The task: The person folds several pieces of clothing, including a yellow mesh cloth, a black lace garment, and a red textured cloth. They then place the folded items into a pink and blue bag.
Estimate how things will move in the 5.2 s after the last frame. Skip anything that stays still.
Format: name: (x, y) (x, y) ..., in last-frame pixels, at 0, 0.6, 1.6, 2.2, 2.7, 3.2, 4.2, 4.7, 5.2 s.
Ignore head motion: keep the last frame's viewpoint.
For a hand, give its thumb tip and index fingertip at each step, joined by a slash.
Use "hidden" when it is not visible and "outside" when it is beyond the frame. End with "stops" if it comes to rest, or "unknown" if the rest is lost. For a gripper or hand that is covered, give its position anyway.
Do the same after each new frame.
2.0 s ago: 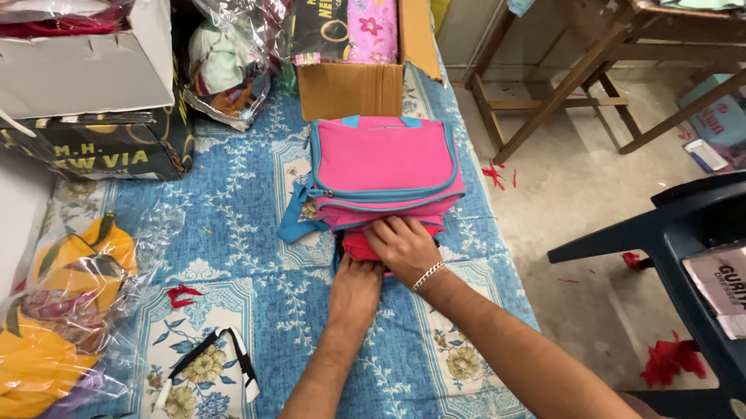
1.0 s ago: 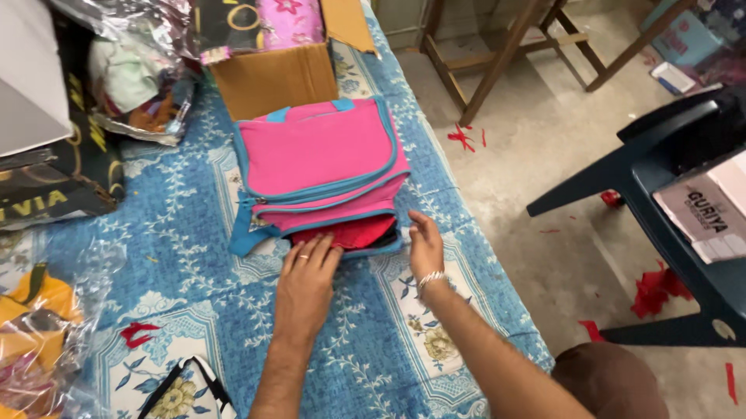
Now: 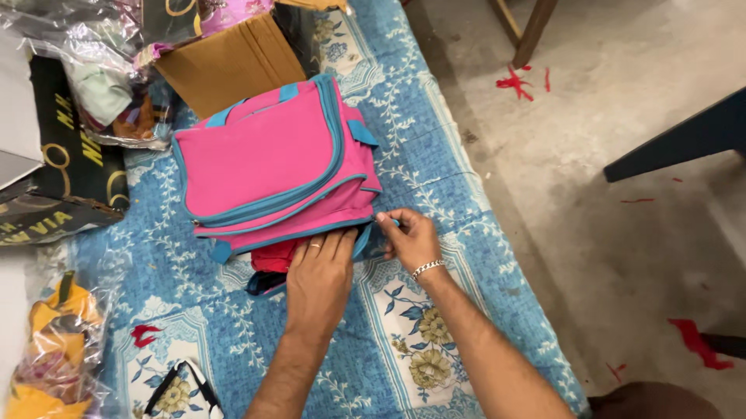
pink and blue zippered bag: (273, 175) (279, 166) (257, 176) (243, 188) (240, 193) (219, 200) (174, 226) (171, 221) (191, 208)
small red cloth: (275, 256) (273, 244) (242, 261) (238, 274) hidden hidden hidden hidden hidden
left hand: (347, 256)/(352, 226) (342, 243)/(351, 216) (317, 254)/(317, 233) (325, 254)/(315, 252) (236, 271)/(238, 268) (202, 283)/(218, 275) (177, 272)/(179, 255) (138, 281)/(125, 255) (163, 275)/(139, 245)
right hand: (379, 217)/(379, 223) (376, 218)/(376, 225) (349, 231)/(352, 231) (339, 252)/(334, 228) (332, 249)/(333, 233) (222, 307)/(206, 282) (125, 297)/(102, 273) (151, 259)/(164, 250) (286, 207)/(285, 189)

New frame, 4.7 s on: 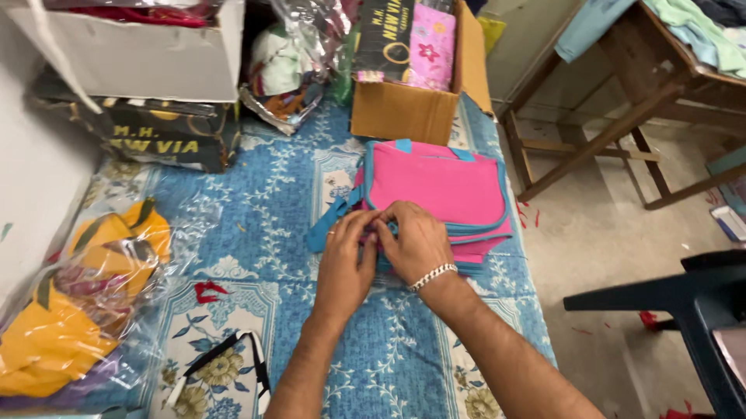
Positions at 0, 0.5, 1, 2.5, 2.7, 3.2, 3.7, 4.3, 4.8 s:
pink and blue zippered bag: (431, 204) (439, 201) (440, 200) (263, 212) (218, 227) (212, 236) (227, 225) (229, 224) (333, 283)
red fabric bundle with white ties: hidden hidden (437, 210) (255, 182) (200, 207) (176, 217) (383, 125) (446, 228) (446, 228)
folded yellow mesh cloth: hidden hidden hidden hidden hidden hidden (212, 226) (204, 224) (329, 278)
red textured lace cloth: hidden hidden hidden hidden hidden hidden (242, 198) (248, 192) (358, 250)
left hand: (371, 236)/(373, 212) (391, 240)/(387, 209) (393, 242)/(391, 198) (169, 213)/(175, 190) (115, 227)/(131, 196) (151, 229)/(122, 205) (192, 239)/(143, 196) (306, 273)/(291, 235) (424, 329)/(429, 307)
right hand: (377, 224)/(388, 220) (510, 229)/(512, 218) (511, 157)/(516, 152) (404, 135)/(412, 120) (322, 188)/(314, 169) (176, 193)/(231, 222) (429, 150)/(412, 136) (437, 277)/(455, 261) (394, 270)/(395, 234)

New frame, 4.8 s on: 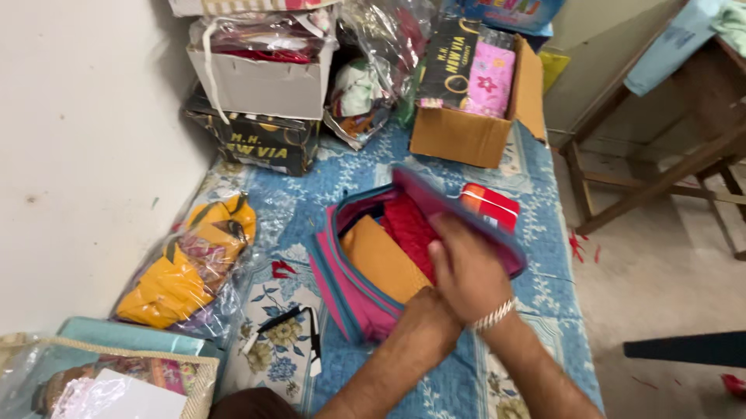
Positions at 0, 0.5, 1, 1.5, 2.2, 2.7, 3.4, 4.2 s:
pink and blue zippered bag: (385, 262) (386, 264) (381, 218) (387, 219) (388, 217) (394, 213) (394, 222) (391, 215)
folded yellow mesh cloth: (382, 258) (373, 269) (382, 232) (379, 226) (449, 350) (453, 341) stops
red textured lace cloth: (408, 230) (402, 246) (371, 186) (355, 172) (355, 172) (355, 172) (355, 172) (380, 169)
left hand: (458, 314)/(465, 296) (370, 362)/(373, 298) (424, 295)/(405, 261) (392, 286)/(395, 253) (379, 274)/(370, 237) (339, 156)/(308, 130) (364, 185)/(360, 154) (349, 172)/(338, 142)
right hand: (436, 252)/(439, 225) (443, 277)/(464, 255) (431, 166)/(437, 165) (392, 221)/(402, 195) (476, 337)/(489, 323) (448, 163)/(451, 156) (435, 186)/(434, 158) (406, 211)/(403, 179)

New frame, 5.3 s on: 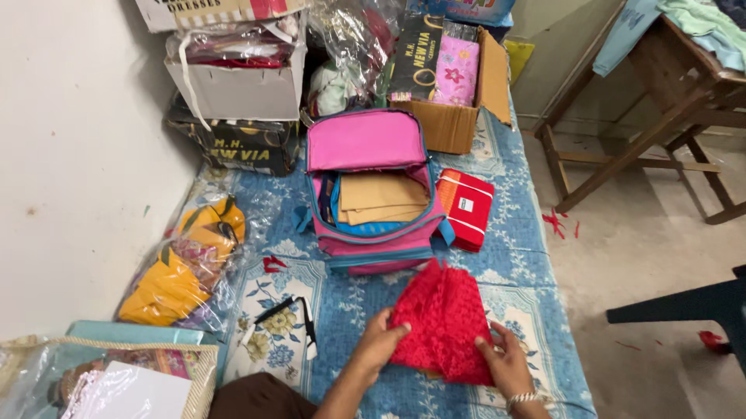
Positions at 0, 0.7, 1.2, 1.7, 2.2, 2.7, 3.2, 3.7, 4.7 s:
red textured lace cloth: (443, 324) (424, 258) (422, 254) (424, 259) (430, 279) (463, 318) (488, 346) (561, 395) outside
left hand: (412, 319)/(411, 306) (423, 296)/(411, 281) (421, 301)/(421, 289) (420, 297)/(415, 286) (410, 308)/(400, 294) (413, 320)/(402, 296) (419, 330)/(404, 302) (422, 345)/(400, 311) (417, 365)/(400, 326)
right hand: (478, 332)/(490, 318) (427, 315)/(450, 284) unknown

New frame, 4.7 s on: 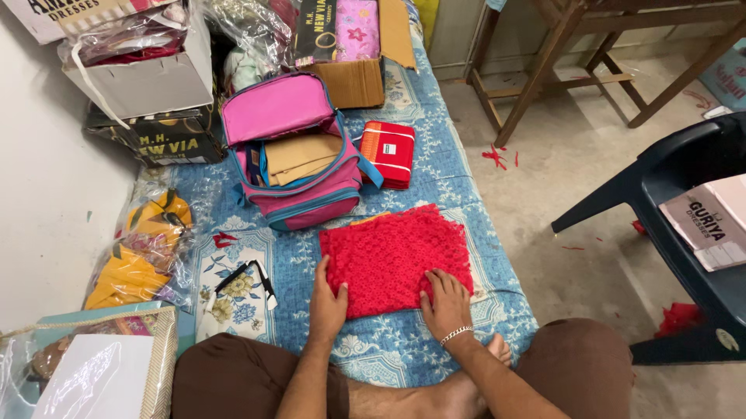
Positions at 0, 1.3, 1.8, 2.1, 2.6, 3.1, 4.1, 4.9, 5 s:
left hand: (346, 278)/(326, 251) (355, 273)/(347, 266) (328, 268)/(327, 260) (373, 299)/(381, 285) (345, 277)/(331, 250) (427, 243)/(420, 223) (417, 222)/(416, 212) (429, 258)/(428, 253) (432, 260)/(432, 252)
right hand: (422, 292)/(428, 270) (396, 257)/(381, 223) (439, 274)/(452, 250) (446, 280)/(462, 259) (447, 279)/(466, 253) (446, 276)/(464, 250) (446, 285)/(446, 265) stops

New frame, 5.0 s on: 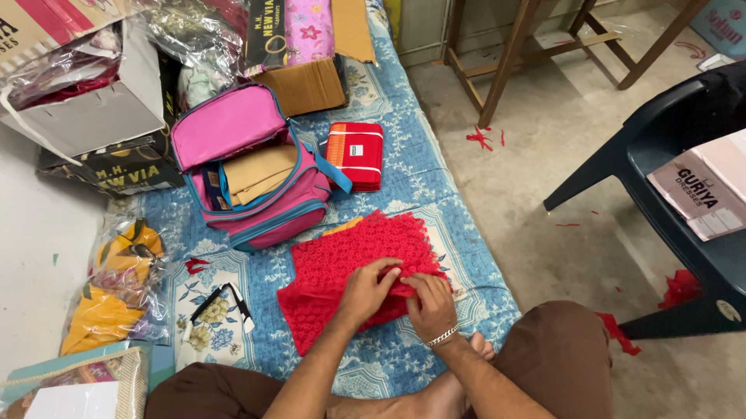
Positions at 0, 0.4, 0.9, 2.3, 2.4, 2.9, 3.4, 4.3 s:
red textured lace cloth: (361, 274) (348, 274) (373, 239) (383, 259) (382, 259) (389, 255) (395, 257) (388, 252)
left hand: (396, 271)/(397, 262) (402, 283)/(391, 231) (336, 256)/(335, 232) (314, 290)/(318, 271) (323, 272)/(318, 249) (359, 255)/(346, 223) (363, 279)/(364, 267) (334, 218)/(330, 211)
right hand: (412, 293)/(408, 279) (398, 270)/(400, 248) (460, 153)/(464, 142) (451, 313)/(457, 311) (450, 311)/(459, 316) (449, 312)/(437, 295) (459, 275)/(456, 303) (422, 219)/(426, 214)

